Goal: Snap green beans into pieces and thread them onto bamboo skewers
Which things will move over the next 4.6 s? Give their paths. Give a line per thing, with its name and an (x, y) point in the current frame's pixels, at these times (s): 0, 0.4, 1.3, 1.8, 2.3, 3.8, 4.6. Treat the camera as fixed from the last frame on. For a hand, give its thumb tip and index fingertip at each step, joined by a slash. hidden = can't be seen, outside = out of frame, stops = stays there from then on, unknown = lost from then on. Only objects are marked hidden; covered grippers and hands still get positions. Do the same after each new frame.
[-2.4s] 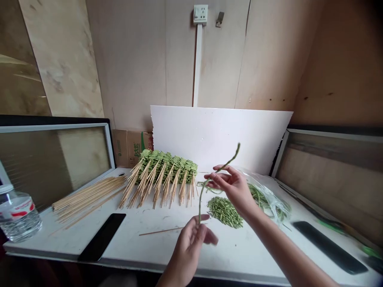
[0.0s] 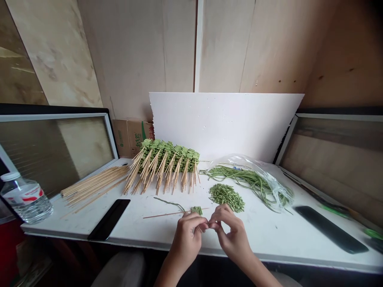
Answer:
long green bean: (182, 210) (180, 208) (187, 221) (188, 221) (188, 225) (179, 219) (174, 219)
left hand: (202, 222)/(211, 232) (197, 213)/(203, 217) (204, 221)/(198, 206) (203, 225)/(205, 225) (204, 226)/(206, 227) (200, 226)/(204, 228) (200, 229)/(205, 243)
right hand: (212, 220)/(211, 228) (221, 195)/(219, 195) (208, 213)/(205, 205) (209, 225)/(208, 224) (208, 229)/(207, 227) (208, 227)/(206, 226) (205, 231)/(207, 238)

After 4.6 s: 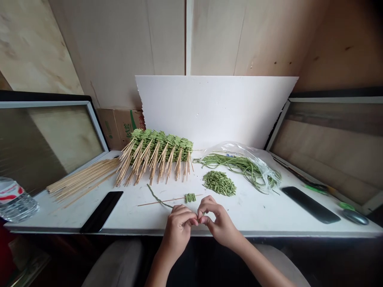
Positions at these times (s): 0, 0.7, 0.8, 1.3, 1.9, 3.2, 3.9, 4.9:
long green bean: (168, 206) (163, 211) (164, 212) (162, 213) (173, 214) (163, 210) (165, 213) (165, 213)
left hand: (193, 214)/(198, 226) (193, 211)/(196, 219) (192, 213)/(197, 223) (188, 207)/(195, 212) (192, 211)/(192, 202) (190, 214)/(196, 218) (191, 214)/(195, 203) (191, 220)/(197, 229)
right hand: (197, 215)/(200, 221) (200, 214)/(197, 216) (201, 214)/(199, 219) (211, 194)/(211, 194) (198, 215)/(195, 209) (204, 203)/(203, 204) (199, 217)/(195, 212) (197, 221)/(200, 226)

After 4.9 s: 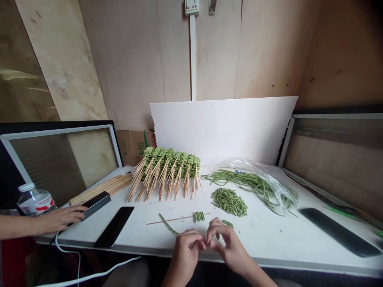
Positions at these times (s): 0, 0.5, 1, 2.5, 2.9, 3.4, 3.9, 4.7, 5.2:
long green bean: (174, 231) (171, 230) (175, 234) (172, 237) (171, 239) (166, 241) (195, 238) (199, 239) (193, 245)
white power cable: (93, 276) (93, 276) (93, 276) (93, 276) (93, 276) (93, 276) (93, 276) (93, 276) outside
left hand: (200, 241)/(206, 252) (195, 230)/(204, 224) (201, 232)/(204, 220) (198, 233)/(204, 237) (199, 236)/(205, 245) (189, 228)/(198, 228) (198, 237)/(201, 224) (200, 240)/(203, 241) (119, 243)/(122, 248)
right hand: (206, 241)/(208, 248) (226, 212)/(227, 215) (213, 225)/(210, 222) (207, 236)/(202, 236) (203, 238)/(205, 245) (224, 212)/(226, 215) (214, 224)/(211, 220) (205, 235)/(204, 237) (206, 232)/(206, 234)

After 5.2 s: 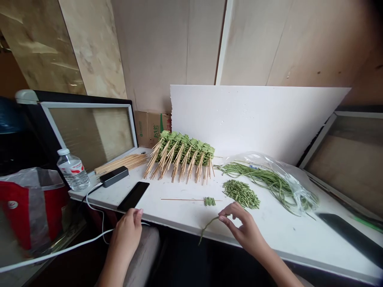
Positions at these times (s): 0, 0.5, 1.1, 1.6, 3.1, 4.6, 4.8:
long green bean: (207, 225) (208, 225) (220, 214) (224, 219) (223, 216) (222, 218) (226, 221)
white power cable: (78, 245) (55, 243) (94, 231) stops
left hand: (139, 211)/(140, 215) (106, 215)/(91, 221) (219, 213)/(221, 221) (225, 212)/(226, 227) (220, 214)/(226, 214) (220, 217)/(224, 217) (224, 219)/(228, 224)
right hand: (222, 217)/(220, 218) (223, 216)/(222, 217) (224, 215)/(223, 214) (227, 217)/(226, 222) (230, 217)/(228, 216) (229, 217)/(227, 218) (229, 217)/(229, 222)

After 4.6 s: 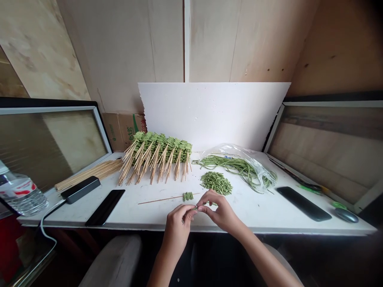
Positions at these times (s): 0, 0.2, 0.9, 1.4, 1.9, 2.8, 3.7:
left hand: (193, 209)/(197, 208) (196, 210)/(200, 214) (198, 208)/(195, 199) (196, 208)/(196, 207) (198, 211)/(202, 218) (182, 203)/(184, 202) (190, 212)/(192, 217)
right hand: (199, 207)/(199, 208) (199, 206)/(200, 212) (209, 193)/(210, 197) (203, 198)/(204, 202) (199, 207)/(201, 214) (196, 208)/(194, 206) (194, 213)/(193, 216)

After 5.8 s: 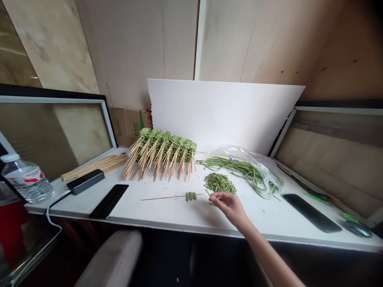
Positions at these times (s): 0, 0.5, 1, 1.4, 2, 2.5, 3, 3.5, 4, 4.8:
long green bean: (209, 194) (219, 189) (223, 185) (222, 189) (218, 189) (218, 188) (214, 191) (212, 194) hidden hidden
bamboo skewer with bean pieces: (173, 197) (175, 197) (174, 196) (183, 197) (193, 202) (193, 202) (190, 203) (191, 204) (186, 199) (188, 202)
right hand: (212, 198)/(211, 199) (222, 189)/(217, 191) (226, 187)/(220, 182) (225, 188)/(222, 184) (227, 185)/(222, 184) (226, 186)/(221, 186) (222, 189)/(217, 189) (216, 193)/(212, 193) (224, 193)/(221, 192) (225, 190)/(223, 190)

